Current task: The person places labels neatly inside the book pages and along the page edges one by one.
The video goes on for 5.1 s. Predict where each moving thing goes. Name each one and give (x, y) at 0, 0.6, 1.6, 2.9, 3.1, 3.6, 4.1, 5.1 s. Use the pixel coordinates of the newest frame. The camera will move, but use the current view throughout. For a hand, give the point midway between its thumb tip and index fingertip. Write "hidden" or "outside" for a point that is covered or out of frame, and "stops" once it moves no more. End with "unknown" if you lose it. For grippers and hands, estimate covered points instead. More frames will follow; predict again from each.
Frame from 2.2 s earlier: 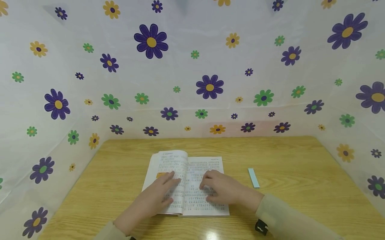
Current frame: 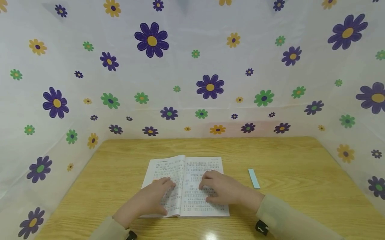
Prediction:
right hand: (197, 190) (196, 190) (200, 189) (219, 183) (222, 182) (231, 177) (238, 173) (243, 173)

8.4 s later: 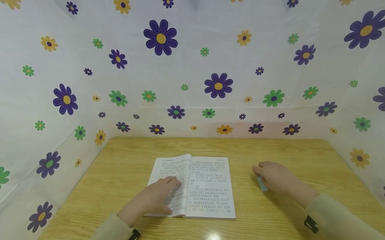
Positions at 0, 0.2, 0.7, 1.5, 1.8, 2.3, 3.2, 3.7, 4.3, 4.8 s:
light blue sticky label strip: (262, 183) (262, 183) (262, 185) (262, 182) (261, 181) (261, 179) (261, 177) (261, 172) (260, 169) (258, 167)
right hand: (249, 174) (250, 175) (249, 174) (250, 175) (250, 174) (250, 172) (251, 170) (251, 164) (249, 161) (247, 160)

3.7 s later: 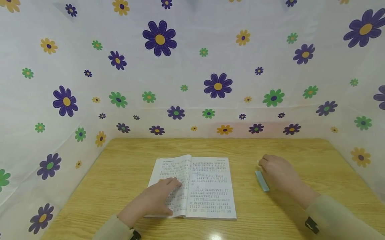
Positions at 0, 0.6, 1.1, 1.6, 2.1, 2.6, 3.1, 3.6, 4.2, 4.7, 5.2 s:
light blue sticky label strip: (262, 172) (260, 169) (258, 167) (254, 166) (250, 164) (246, 164) (242, 164) (237, 166) (232, 167) (229, 166) (228, 167)
right hand: (251, 164) (249, 161) (247, 160) (245, 161) (242, 161) (239, 163) (236, 162) (230, 163) (227, 163) (224, 162) (221, 161)

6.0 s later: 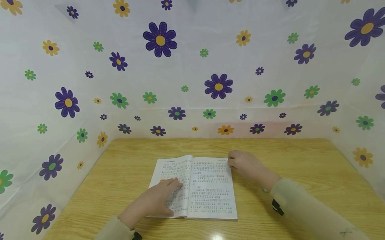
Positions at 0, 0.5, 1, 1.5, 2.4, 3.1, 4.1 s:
right hand: (221, 163) (221, 165) (223, 165) (221, 165) (222, 166) (224, 169) (230, 170)

